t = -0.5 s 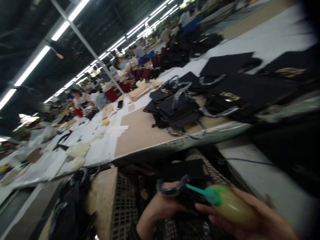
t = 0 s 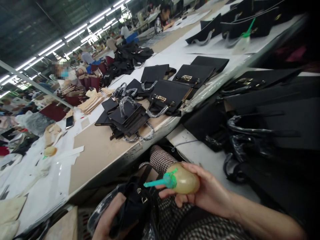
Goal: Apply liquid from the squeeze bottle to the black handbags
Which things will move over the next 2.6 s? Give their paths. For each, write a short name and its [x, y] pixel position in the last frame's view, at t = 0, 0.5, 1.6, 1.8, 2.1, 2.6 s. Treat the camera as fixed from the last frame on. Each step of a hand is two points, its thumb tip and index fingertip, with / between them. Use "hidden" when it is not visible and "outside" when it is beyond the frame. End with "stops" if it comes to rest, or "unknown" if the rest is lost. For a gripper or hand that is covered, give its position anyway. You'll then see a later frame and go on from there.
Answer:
squeeze bottle with green nozzle: [181, 180] [169, 177] [169, 163] [153, 173] [160, 179] [159, 181]
black handbag with plastic-wrapped handles: [134, 207] hidden hidden [125, 220] [134, 213] [146, 217]
right hand: [181, 164]/[167, 176] [171, 161]/[159, 173] [169, 153]/[159, 163] [157, 157]/[144, 173] [162, 164]/[151, 172] [164, 167]/[153, 176]

